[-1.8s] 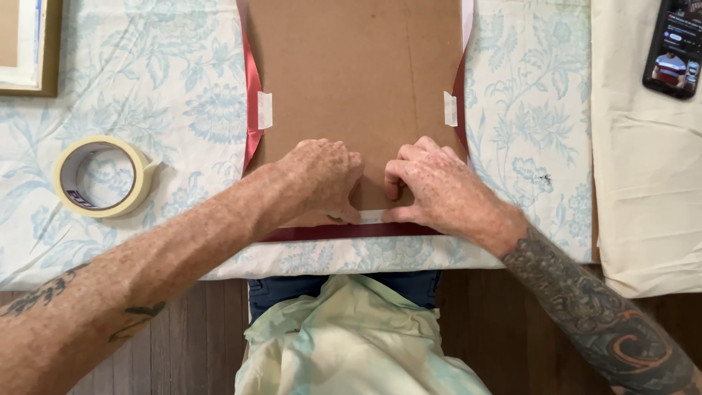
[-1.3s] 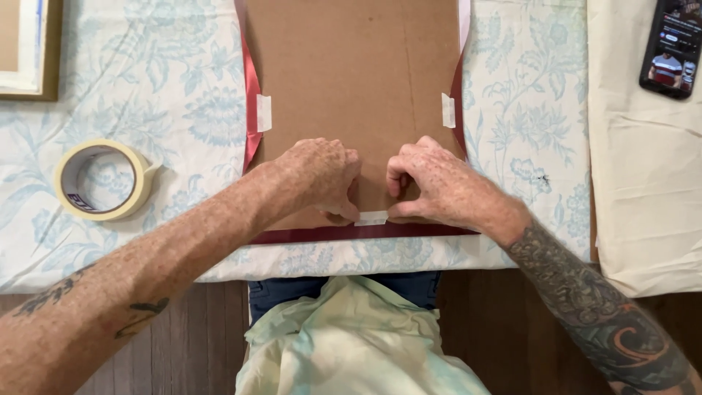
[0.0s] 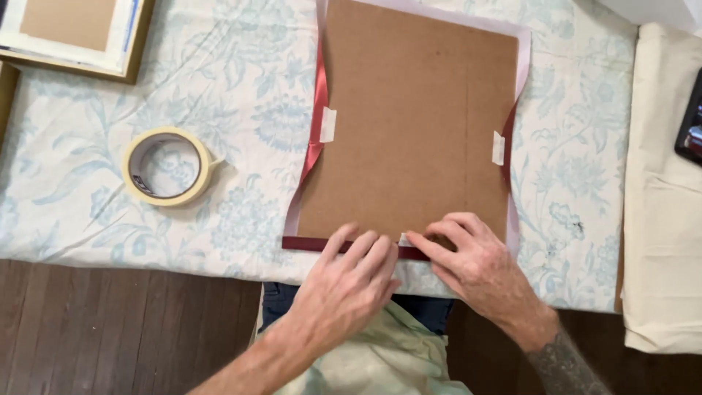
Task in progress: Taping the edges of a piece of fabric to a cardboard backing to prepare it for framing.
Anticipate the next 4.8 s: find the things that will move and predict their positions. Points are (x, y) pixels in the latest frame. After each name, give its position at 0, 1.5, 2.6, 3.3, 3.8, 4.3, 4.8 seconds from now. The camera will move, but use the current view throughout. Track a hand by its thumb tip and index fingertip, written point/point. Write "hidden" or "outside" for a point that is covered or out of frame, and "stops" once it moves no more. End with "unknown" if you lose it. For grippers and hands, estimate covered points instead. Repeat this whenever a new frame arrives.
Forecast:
masking tape roll: (167, 166) (167, 166) (167, 166) (180, 172) (206, 172) (215, 185) hidden
short strip of masking tape: hidden hidden hidden hidden (238, 170) (236, 171) (214, 160)
left hand: (394, 282)/(395, 245) (290, 254)/(289, 220) (290, 230)/(269, 189) (210, 194)/(210, 151) (233, 178)/(238, 172) (229, 172)/(228, 177) (208, 160)/(212, 169)
right hand: (428, 256)/(411, 233) (295, 192)/(276, 170) (341, 218)/(344, 175) (224, 170)/(217, 149) (231, 177)/(228, 157) (233, 175)/(231, 166) (214, 160)/(212, 157)

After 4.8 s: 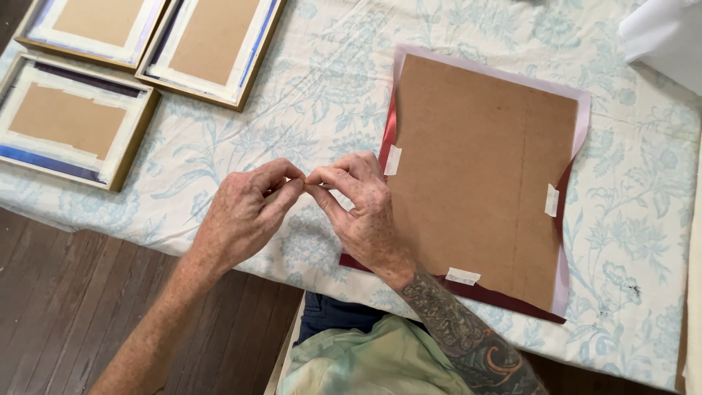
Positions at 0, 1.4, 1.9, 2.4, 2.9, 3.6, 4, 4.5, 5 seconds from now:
short strip of masking tape: (305, 182) (540, 48) (528, 32) (518, 32) (498, 53) (495, 56) (499, 57) (508, 52) (498, 58)
left hand: (299, 181)/(299, 189) (543, 35)/(529, 55) (523, 32)/(516, 32) (513, 27)/(512, 24) (470, 72)/(470, 66) (480, 71)/(476, 68) (488, 57)/(489, 52) (489, 66)/(483, 62) (489, 62)/(485, 60)
right hand: (307, 182)/(307, 179) (545, 77)/(549, 50) (535, 51)/(536, 24) (522, 32)/(524, 25) (507, 55)/(509, 48) (503, 60)/(503, 52) (507, 61)/(506, 53) (517, 49)/(512, 49) (505, 60)/(505, 57)

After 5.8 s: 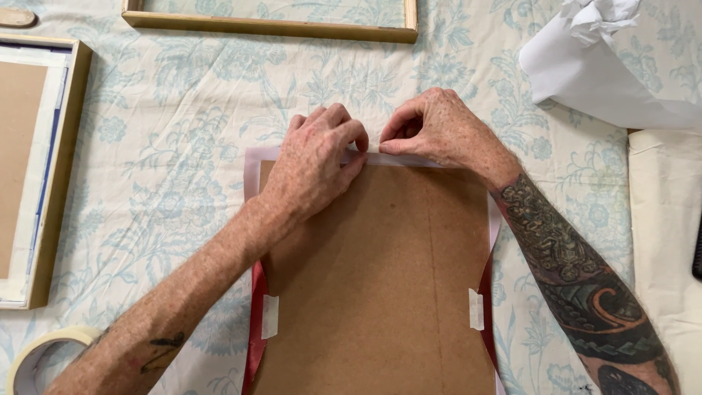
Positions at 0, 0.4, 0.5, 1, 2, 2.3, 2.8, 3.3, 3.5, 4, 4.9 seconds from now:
short strip of masking tape: (374, 146) (376, 149) (377, 149) (377, 148) (382, 147) (379, 144) (379, 152) (383, 150) (377, 151) (378, 148) (379, 159)
red satin fabric around cardboard backing: (373, 304) (373, 304) (373, 304) (374, 305) (373, 306) (372, 309) (373, 312) (371, 321) (368, 323) stops
left hand: (359, 159)/(359, 150) (379, 188)/(374, 163) (379, 190)/(375, 162) (378, 190)/(373, 160) (378, 191)/(369, 161) (359, 158)/(367, 145) (366, 155)/(370, 151) (375, 196)/(370, 182) (388, 224)/(381, 188) (386, 223)/(379, 190) (366, 159)/(366, 156)
right hand: (381, 151)/(383, 145) (382, 151)/(384, 145) (382, 151)/(384, 145) (384, 149)/(385, 143) (413, 157)/(397, 148) (392, 153)/(388, 140) (382, 158)/(379, 149) (379, 155)/(378, 150) (375, 156)/(375, 150) (375, 150)/(378, 148) (385, 168)/(386, 160)

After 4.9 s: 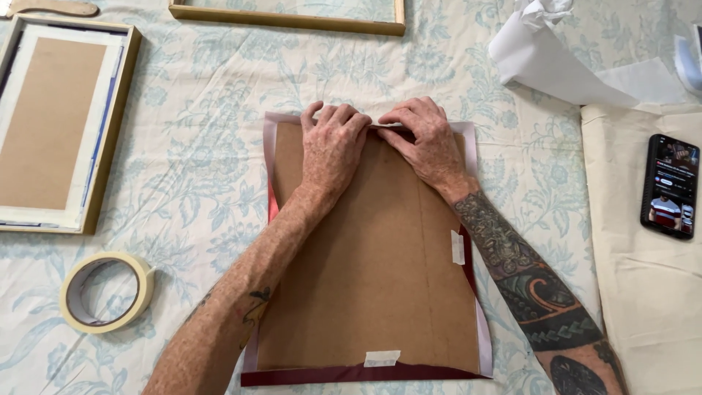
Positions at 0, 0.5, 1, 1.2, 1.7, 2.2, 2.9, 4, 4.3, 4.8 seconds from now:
short strip of masking tape: (375, 125) (376, 126) (377, 139) (376, 142) stops
left hand: (365, 128)/(365, 126) (367, 130)/(367, 128) (364, 140)/(364, 140) (364, 145)/(364, 142) (361, 146)/(364, 143) (352, 161)/(361, 147) (353, 167)/(364, 151) (365, 147)/(364, 146) (362, 149)/(360, 143) (360, 140)/(358, 144)
right hand: (380, 128)/(381, 121) (385, 127)/(384, 124) (388, 139)/(385, 135) (388, 140)/(385, 137) (388, 142)/(384, 140) (393, 154)/(392, 150) (402, 161)/(390, 136) (406, 145)/(404, 139) (406, 143)/(402, 136) (400, 149)/(398, 144)

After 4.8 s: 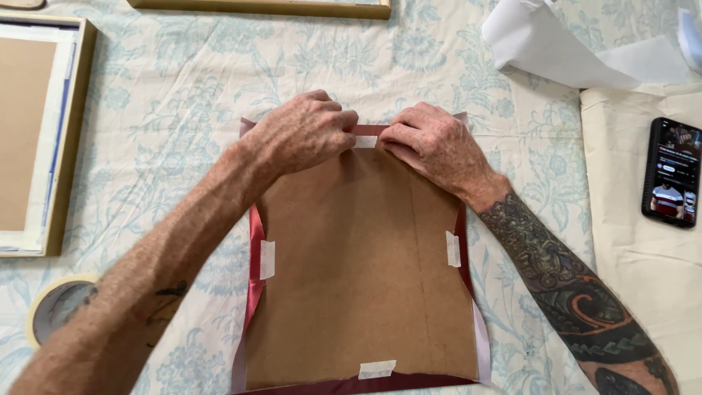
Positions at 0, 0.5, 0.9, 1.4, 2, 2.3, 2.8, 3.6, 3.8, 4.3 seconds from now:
left hand: (345, 136)/(342, 140) (341, 142)/(337, 148) (338, 148)/(336, 145) (337, 147)/(337, 146) (338, 147)/(337, 143) (337, 148)/(338, 144) (351, 155)/(352, 139) (363, 141)/(354, 138) (364, 147)/(358, 135) (368, 166)/(362, 137)
right hand: (387, 145)/(385, 140) (381, 143)/(384, 143) (378, 141)/(386, 142) (374, 143)/(384, 142) (378, 140)/(378, 133) (375, 144)/(376, 140) (373, 140)/(383, 136) (372, 133)/(369, 124) (374, 136)/(372, 130) (374, 137)/(373, 134)

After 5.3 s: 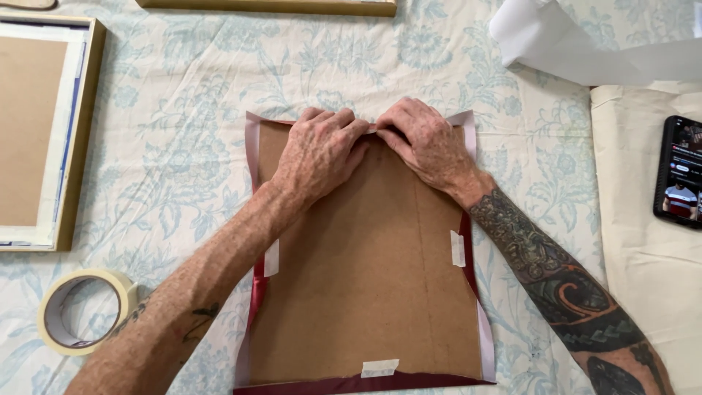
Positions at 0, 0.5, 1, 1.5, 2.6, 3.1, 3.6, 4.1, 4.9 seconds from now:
short strip of masking tape: (372, 128) (371, 132) (367, 134) (368, 138) stops
left hand: (366, 149)/(361, 133) (358, 134)/(361, 133) (357, 138)/(362, 138) (352, 141)/(361, 141) (354, 151)/(356, 149) (349, 153)/(354, 151) (350, 159)/(358, 152) (349, 169)/(354, 156) (352, 169)/(350, 157)
right hand: (378, 130)/(378, 127) (381, 132)/(377, 128) (376, 136)/(371, 131) (381, 140)/(374, 135) (381, 145)/(373, 140) (386, 151)/(381, 145) (385, 152)/(381, 149) (394, 156)/(384, 148) (366, 137)/(388, 140)

